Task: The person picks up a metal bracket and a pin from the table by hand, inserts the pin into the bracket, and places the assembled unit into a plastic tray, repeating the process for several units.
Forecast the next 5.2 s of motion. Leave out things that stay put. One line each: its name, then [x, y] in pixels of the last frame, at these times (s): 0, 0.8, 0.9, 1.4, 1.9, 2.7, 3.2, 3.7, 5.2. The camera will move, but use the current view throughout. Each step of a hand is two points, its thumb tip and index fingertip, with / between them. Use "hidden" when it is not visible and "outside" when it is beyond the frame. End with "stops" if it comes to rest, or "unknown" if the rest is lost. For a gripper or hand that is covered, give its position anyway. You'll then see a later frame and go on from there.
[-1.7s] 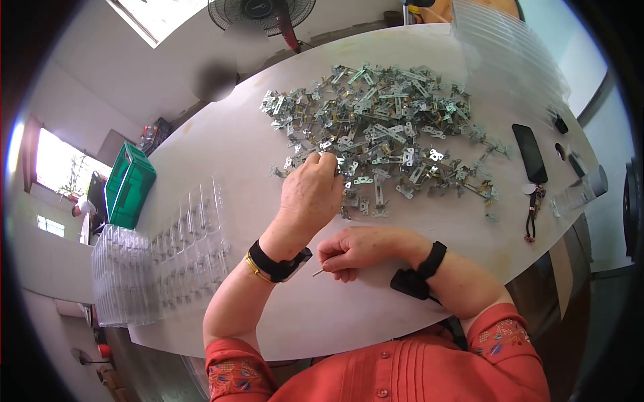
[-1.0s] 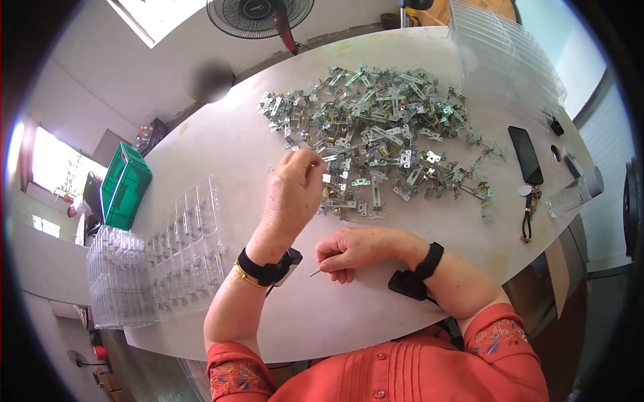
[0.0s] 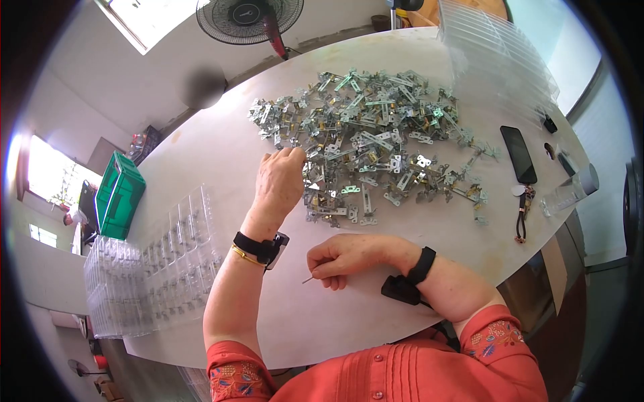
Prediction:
thin metal pin: [308, 280] [313, 277] [301, 265] [302, 215] [297, 218] [298, 224] [297, 223] [299, 224] [305, 222]
slotted metal bracket: hidden [286, 218] [285, 219] [294, 229] [295, 234] [287, 226] [297, 229] [299, 236] [295, 229]
left hand: [298, 162]/[301, 161] [287, 226]/[293, 227] [284, 228]/[291, 229] [297, 242]/[300, 241] [288, 234]/[306, 242] [282, 229]/[295, 238] [293, 234]/[297, 239] [301, 239]/[303, 242] [286, 232]/[298, 243]
right hand: [316, 275]/[322, 278] [316, 271]/[322, 277] [310, 261]/[313, 266] [309, 217]/[308, 214] [307, 223]/[304, 221] [308, 228]/[311, 227] [307, 226]/[308, 220] [307, 229]/[308, 226] [312, 224]/[313, 221]

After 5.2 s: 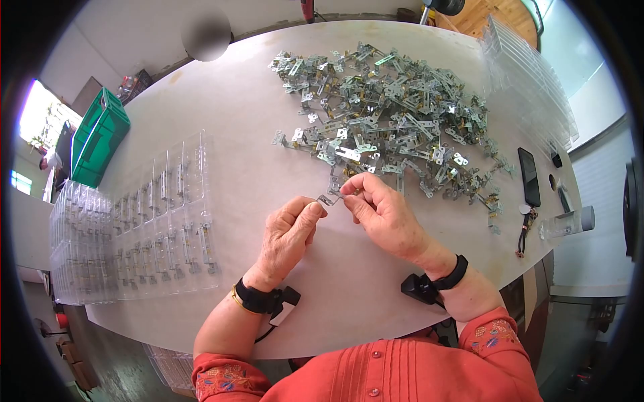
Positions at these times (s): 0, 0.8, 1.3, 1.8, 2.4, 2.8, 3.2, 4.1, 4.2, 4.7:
thin metal pin: [338, 195] [347, 197] [351, 190] [355, 183] [339, 192] [341, 195] [327, 207] [331, 203] [330, 203] [335, 199]
slotted metal bracket: [325, 201] [338, 220] [327, 211] [322, 202] [308, 195] [291, 203] [312, 204] [326, 206] [326, 206] [334, 214]
left hand: [317, 203]/[324, 218] [330, 218]/[336, 234] [319, 206]/[328, 228] [295, 199]/[325, 194] [289, 194]/[308, 182] [281, 191]/[300, 190] [309, 201]/[324, 195] [324, 210]/[329, 197] [325, 210]/[330, 196] [331, 218]/[336, 206]
right hand: [348, 199]/[346, 195] [349, 199]/[348, 210] [348, 214]/[349, 212] [361, 193]/[357, 190] [345, 202]/[342, 203] [344, 206]/[347, 206] [338, 215]/[338, 212] [340, 210]/[338, 202] [339, 210]/[337, 205] [343, 209]/[346, 208]

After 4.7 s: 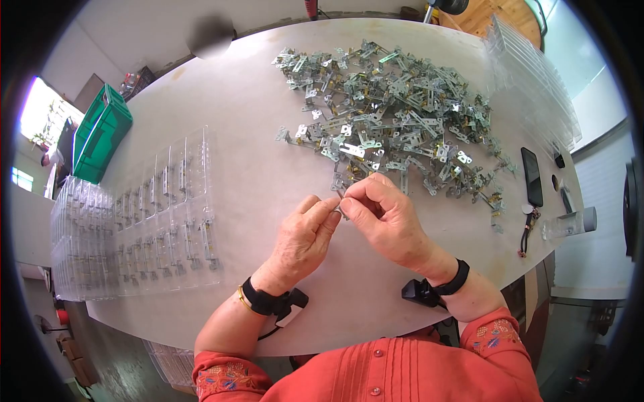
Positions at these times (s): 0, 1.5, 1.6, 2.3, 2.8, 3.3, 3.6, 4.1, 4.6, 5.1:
thin metal pin: [339, 195] [338, 194] [338, 194] [341, 196] [363, 176] [351, 188] [362, 181] [380, 171] [379, 171] [339, 191]
slotted metal bracket: [338, 210] [318, 197] [318, 197] [341, 214] [341, 216] [334, 207] [331, 206] [336, 195] [341, 205] [329, 190]
left hand: [334, 214]/[340, 203] [316, 198]/[327, 192] [317, 199]/[327, 192] [336, 217]/[341, 207] [339, 221]/[348, 210] [332, 211]/[337, 196] [332, 213]/[330, 191] [302, 193]/[316, 183] [321, 216]/[337, 214] [328, 209]/[335, 199]
right hand: [347, 206]/[350, 204] [348, 200]/[352, 201] [347, 200]/[350, 199] [346, 200]/[345, 208] [360, 188]/[363, 191] [351, 199]/[348, 200] [360, 193]/[359, 195] [377, 185]/[373, 185] [377, 182]/[374, 183] [352, 199]/[350, 198]

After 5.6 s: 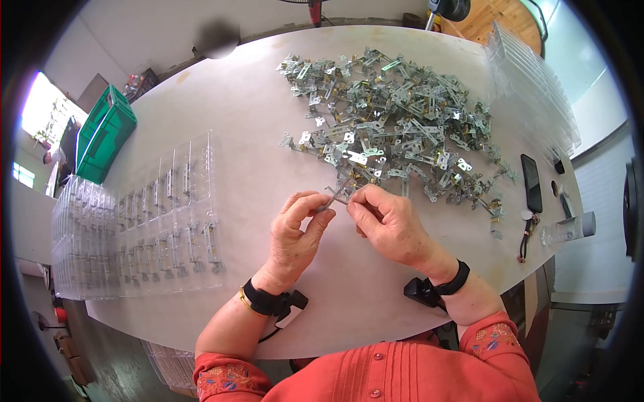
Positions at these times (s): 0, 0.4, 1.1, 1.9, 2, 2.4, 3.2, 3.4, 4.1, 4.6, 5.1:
slotted metal bracket: [334, 197] [335, 204] [290, 189] [292, 184] [292, 183] [292, 184] [292, 185] [294, 185] [305, 185] [298, 178] [199, 174]
left hand: [330, 212]/[328, 199] [334, 217]/[324, 206] [301, 190]/[302, 199] unknown
right hand: [353, 210]/[355, 212] [351, 210]/[352, 212] [369, 196]/[359, 205] unknown

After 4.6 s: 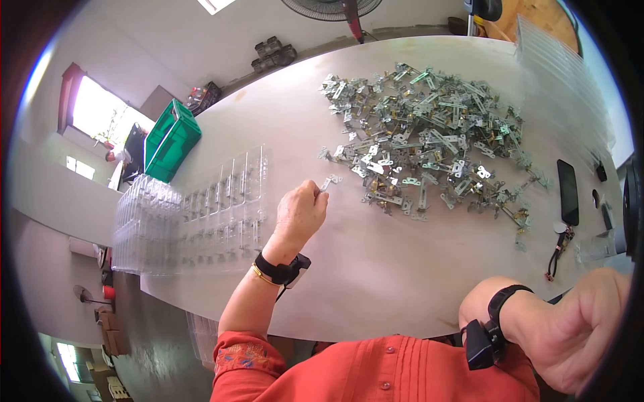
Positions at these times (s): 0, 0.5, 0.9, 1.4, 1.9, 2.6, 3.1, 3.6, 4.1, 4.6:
slotted metal bracket: [326, 185] [250, 180] [255, 180] [264, 169] [259, 178] stops
slotted metal bracket: hidden hidden hidden hidden hidden [362, 143] [361, 145] [332, 188] [334, 204] [343, 198]
left hand: [322, 194]/[314, 197] [250, 171]/[246, 179] [255, 173]/[248, 181] [264, 171]/[256, 177] [372, 186]/[363, 180] [349, 135]/[352, 137] [348, 142]/[351, 141] [308, 190]/[312, 196] [318, 221]/[306, 216] [342, 200]/[334, 199]

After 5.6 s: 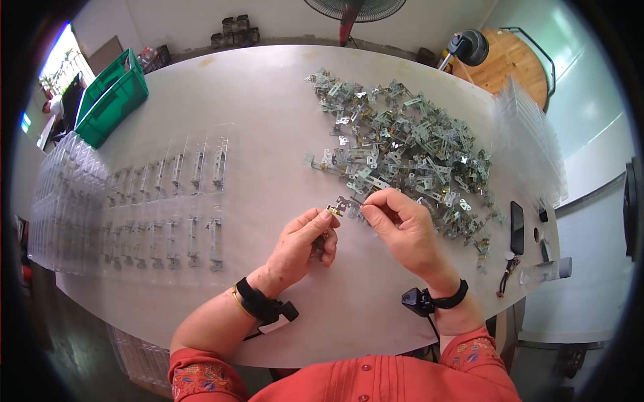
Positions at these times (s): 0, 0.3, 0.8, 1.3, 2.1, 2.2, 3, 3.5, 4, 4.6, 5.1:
thin metal pin: [356, 202] [355, 213] [360, 225] [360, 231] [366, 226] [366, 226] [366, 233] [364, 236] [362, 238] [387, 214] [370, 232]
slotted metal bracket: [330, 216] [334, 221] [345, 226] [354, 239] [344, 227] [344, 227] [355, 237] [366, 253] [357, 242] [353, 224] [343, 234]
left hand: [326, 211]/[337, 227] [330, 212]/[338, 231] [340, 224]/[339, 236] [351, 244]/[345, 244] [335, 220]/[342, 238] [337, 222]/[342, 240] [348, 237]/[347, 244] [358, 251]/[351, 256] [351, 233]/[349, 251] [342, 230]/[358, 208] [337, 226]/[351, 234]
right hand: [367, 209]/[369, 209] [365, 223]/[367, 220] [369, 237]/[371, 222] [369, 237]/[367, 232] [375, 236]/[373, 233] [375, 237]/[373, 233] [378, 235]/[369, 233] [374, 240]/[365, 246] [376, 254]/[376, 251] [392, 223]/[383, 220] [375, 242]/[373, 240]

